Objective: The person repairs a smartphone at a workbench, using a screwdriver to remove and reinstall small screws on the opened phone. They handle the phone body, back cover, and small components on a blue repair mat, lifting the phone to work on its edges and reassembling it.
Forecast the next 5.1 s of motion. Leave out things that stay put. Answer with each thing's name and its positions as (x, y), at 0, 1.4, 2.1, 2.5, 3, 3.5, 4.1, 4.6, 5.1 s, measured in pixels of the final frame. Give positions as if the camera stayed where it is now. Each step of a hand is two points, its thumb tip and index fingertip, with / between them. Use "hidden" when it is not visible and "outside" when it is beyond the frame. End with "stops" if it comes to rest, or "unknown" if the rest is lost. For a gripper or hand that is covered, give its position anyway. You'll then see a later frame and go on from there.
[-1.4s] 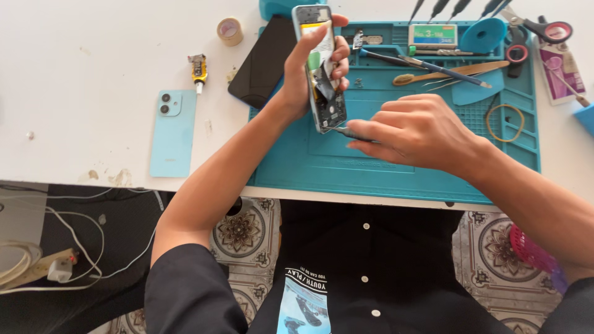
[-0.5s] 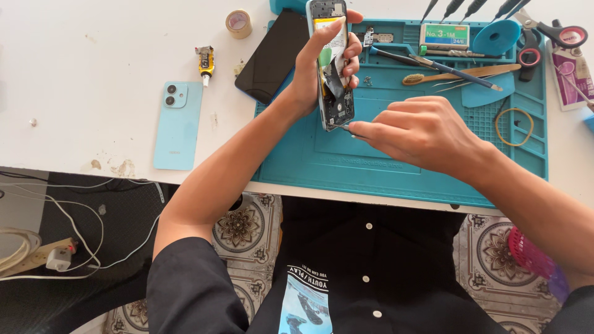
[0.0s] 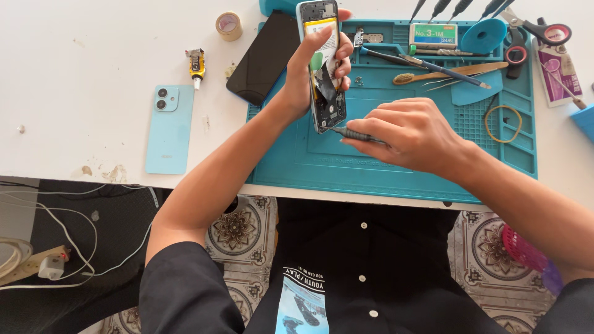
opened smartphone with exposed battery: (322, 67) (322, 65) (328, 69) (328, 68) (328, 68) (327, 63) (351, 71) stops
gray precision screwdriver: (362, 137) (418, 65) (415, 81) (410, 84) (407, 84) (410, 92) (383, 110) stops
left hand: (324, 29)/(347, 12) (323, 20)/(340, 18) (341, 24)/(351, 33) (341, 23)/(350, 32) (341, 24)/(350, 33) (326, 18)/(365, 6) (341, 33)/(388, 11) (342, 31)/(388, 13) (342, 28)/(389, 13)
right hand: (348, 142)/(354, 130) (401, 69)/(407, 53) (400, 90)/(399, 76) (397, 93)/(395, 80) (395, 95)/(392, 79) (393, 101)/(390, 89) (375, 125)/(371, 105) stops

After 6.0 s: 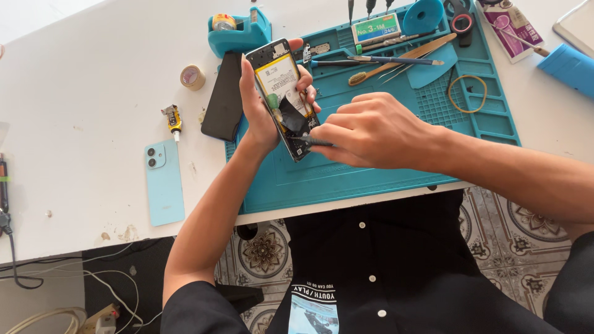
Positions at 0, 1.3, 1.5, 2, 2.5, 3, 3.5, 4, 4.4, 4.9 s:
gray precision screwdriver: (319, 142) (318, 144) (310, 143) (317, 139) (311, 142) (355, 82) (351, 88) (348, 92) (349, 90) (353, 85)
left hand: (239, 60)/(301, 40) (244, 65)/(301, 45) (245, 62)/(302, 44) (248, 60)/(303, 45) (251, 57)/(301, 47) (234, 45)/(289, 50) (248, 48)/(296, 54) stops
right hand: (316, 153)/(324, 136) (317, 159)/(317, 136) (320, 154)/(314, 142) (327, 147)/(321, 138) (324, 148)/(324, 140) (347, 90)/(353, 77) (345, 98)/(347, 83) (343, 102)/(344, 89) (342, 99)/(345, 86) (346, 94)/(348, 80)

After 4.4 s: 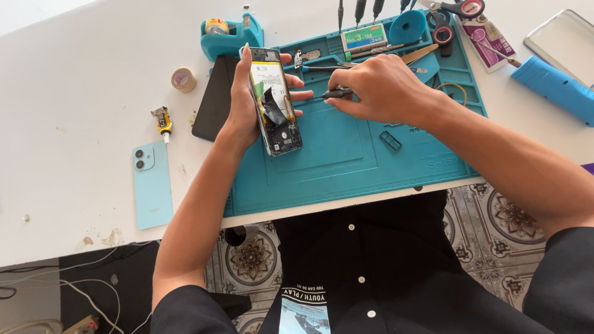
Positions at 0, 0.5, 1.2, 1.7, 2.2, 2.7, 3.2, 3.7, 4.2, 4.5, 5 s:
gray precision screwdriver: (340, 93) (344, 88) (340, 82) (337, 84) (341, 77) stops
left hand: (243, 50)/(287, 58) (243, 52)/(288, 58) (248, 51)/(297, 62) (249, 53)/(298, 65) (256, 56)/(300, 80) (261, 58)/(298, 79) (264, 58)/(302, 76) (266, 58)/(304, 75) stops
right hand: (333, 101)/(336, 89) (337, 97)/(339, 83) (330, 94)/(333, 78) (329, 95)/(331, 80) (329, 88)/(334, 71) stops

